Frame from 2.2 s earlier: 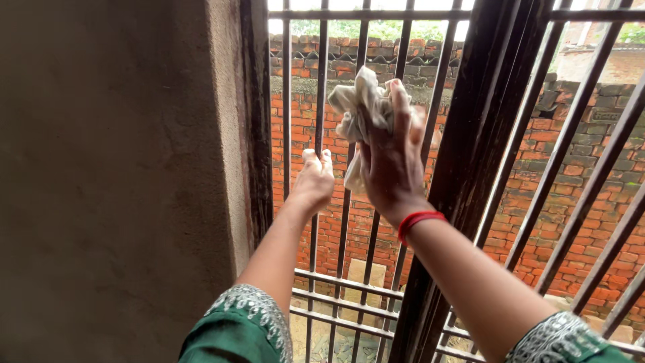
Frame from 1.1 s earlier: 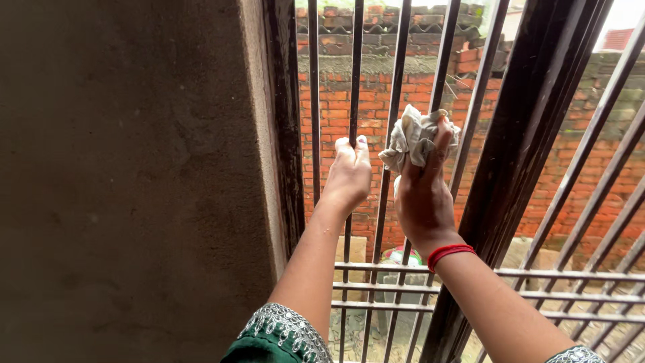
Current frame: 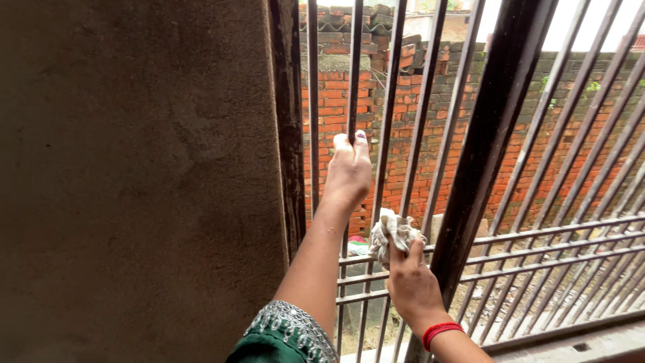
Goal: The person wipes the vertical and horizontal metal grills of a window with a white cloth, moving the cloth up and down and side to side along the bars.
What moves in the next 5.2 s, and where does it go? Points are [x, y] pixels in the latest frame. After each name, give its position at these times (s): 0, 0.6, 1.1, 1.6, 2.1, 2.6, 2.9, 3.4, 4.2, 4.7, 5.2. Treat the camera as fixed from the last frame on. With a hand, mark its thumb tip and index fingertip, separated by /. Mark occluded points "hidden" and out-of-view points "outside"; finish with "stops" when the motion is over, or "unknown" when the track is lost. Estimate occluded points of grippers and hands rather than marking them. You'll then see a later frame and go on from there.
white cloth: [393, 238] [406, 179] [397, 187] [380, 229] [382, 244] [402, 220] [397, 218] [383, 237] [372, 245] [349, 252] [352, 258]
right hand: [397, 266]/[393, 226] [397, 192]/[413, 163] [366, 205]/[376, 166] [361, 250]/[361, 228] [372, 270]/[368, 246] [407, 220]/[397, 222] [400, 211]/[403, 198] [384, 258]/[379, 235] [363, 266]/[379, 247] [315, 286]/[324, 276] [347, 283]/[350, 260]

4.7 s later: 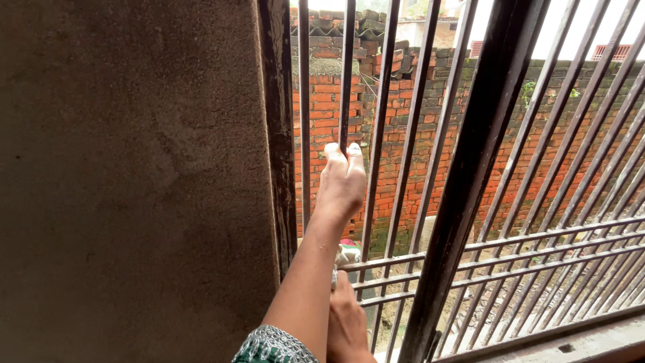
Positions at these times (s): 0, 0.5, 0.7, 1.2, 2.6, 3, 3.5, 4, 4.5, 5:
white cloth: [345, 260] [348, 267] [357, 268] [385, 262] [389, 250] [357, 264] [360, 272] [367, 283] [387, 276] [382, 282]
left hand: [350, 146]/[345, 157] [353, 148]/[346, 157] [351, 150]/[343, 158] [343, 150]/[334, 162] [349, 203]/[322, 189] [341, 256]/[309, 226] [349, 276]/[317, 236] [357, 283]/[320, 237] stops
right hand: [310, 296]/[319, 285] [343, 292]/[345, 269] [360, 290]/[357, 262] [388, 277]/[396, 265] [385, 274]/[402, 268] [354, 294]/[356, 267] [366, 279]/[355, 266] [373, 286]/[362, 277] [386, 282]/[388, 259] [384, 279]/[386, 265]

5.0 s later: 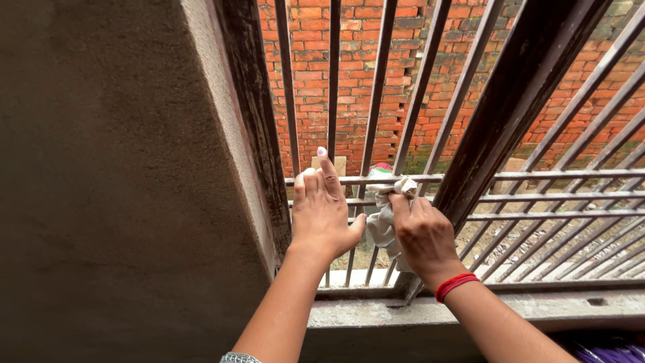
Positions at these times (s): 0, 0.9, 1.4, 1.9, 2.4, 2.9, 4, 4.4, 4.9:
white cloth: [390, 214] [394, 221] [396, 232] [395, 225] [365, 218] [364, 215] [357, 216] [338, 230] [331, 258]
left hand: [363, 216]/[318, 152] [361, 212]/[318, 153] [360, 213]/[319, 153] [357, 218]/[319, 154] [335, 216]/[324, 154] [343, 226]/[322, 154] [333, 231]/[321, 157] [329, 227]/[327, 168] [325, 232]/[327, 186]
right hand: [394, 211]/[400, 196] [400, 218]/[405, 196] [391, 212]/[409, 210] [399, 219]/[404, 209] [360, 231]/[362, 196] [363, 218]/[357, 200] [352, 224]/[352, 208] [331, 230]/[327, 212] [320, 221]/[326, 181]

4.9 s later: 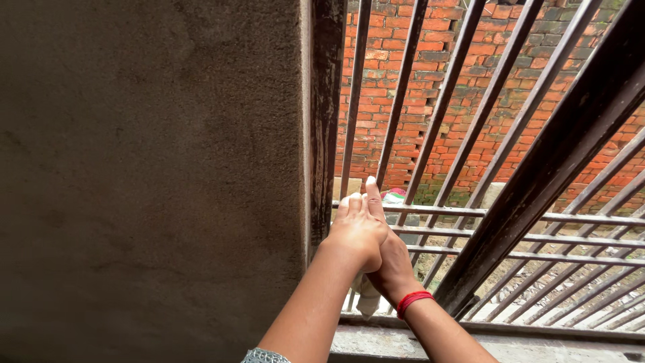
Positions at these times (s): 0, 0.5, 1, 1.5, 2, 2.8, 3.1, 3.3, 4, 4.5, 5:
white cloth: [367, 282] [388, 238] [354, 245] [339, 244] [342, 228] [339, 233] [343, 239] [357, 261] [350, 232] stops
left hand: [362, 254]/[364, 208] [376, 253]/[366, 183] [350, 269]/[350, 230] [331, 263]/[332, 233] [340, 260]/[333, 215] [332, 240]/[332, 217] [337, 258]/[334, 229] [338, 265]/[340, 239] [339, 230]/[319, 195] [334, 221]/[316, 195] [327, 221]/[314, 194]
right hand: [357, 243]/[366, 203] [377, 248]/[378, 224] [354, 252]/[352, 225] [355, 265]/[344, 228] [357, 242]/[346, 214] [351, 242]/[346, 231] [354, 252]/[343, 233] [368, 262]/[350, 234] [349, 217]/[339, 195] [354, 222]/[337, 200] [358, 223]/[336, 205]

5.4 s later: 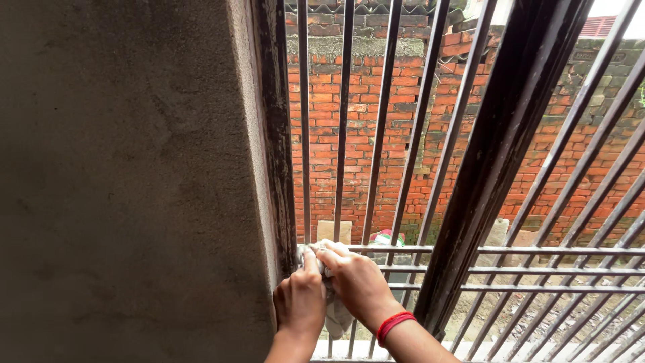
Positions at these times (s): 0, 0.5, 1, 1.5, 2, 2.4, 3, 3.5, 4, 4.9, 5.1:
white cloth: [326, 270] [357, 231] [362, 233] [360, 251] [372, 250] [413, 234] [411, 237] [415, 240] [415, 240] [365, 264] [373, 266]
left hand: [310, 271]/[306, 253] [340, 230]/[335, 205] [344, 259]/[346, 226] [346, 248]/[353, 233] [358, 259]/[364, 246] [392, 263]/[402, 237] [404, 257]/[410, 239] [414, 255]/[414, 241] [413, 256]/[415, 232] [357, 292]/[363, 262] [360, 294]/[364, 264]
right hand: [336, 270]/[320, 253] [369, 235]/[360, 204] [370, 258]/[357, 229] [371, 251]/[363, 245] [374, 263]/[376, 254] [406, 258]/[419, 237] [413, 266]/[425, 231] [423, 266]/[435, 231] [422, 268]/[426, 237] [376, 297]/[366, 270] [377, 303]/[372, 271]

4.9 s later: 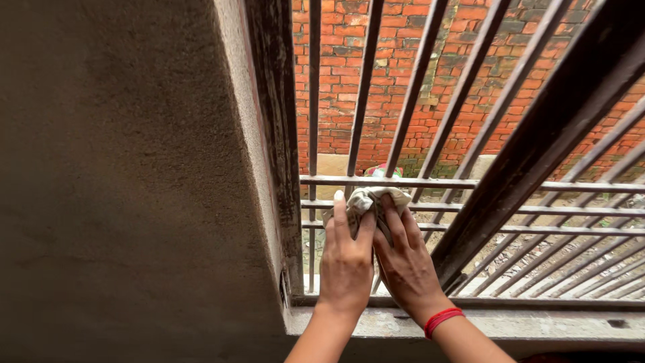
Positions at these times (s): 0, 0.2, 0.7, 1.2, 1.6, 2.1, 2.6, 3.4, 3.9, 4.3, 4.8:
white cloth: [369, 205] [378, 207] [379, 221] [369, 216] [378, 211] [414, 198] [410, 207] [416, 209] [384, 207] [376, 209] [374, 210]
left hand: [358, 237]/[366, 202] [362, 239]/[368, 205] [369, 244]/[372, 218] [362, 244]/[365, 217] [370, 245]/[373, 220] [412, 235]/[418, 207] [401, 235]/[403, 210] [409, 221]/[412, 219] [370, 228]/[373, 211] [360, 225]/[365, 217] [353, 228]/[362, 220]
right hand: [380, 242]/[370, 212] [380, 248]/[376, 213] [374, 257]/[377, 227] [379, 240]/[377, 222] [397, 240]/[388, 223] [421, 239]/[434, 208] [415, 241]/[426, 212] [419, 232]/[429, 217] [392, 233]/[396, 208] [382, 228]/[383, 211] [378, 231]/[382, 219]

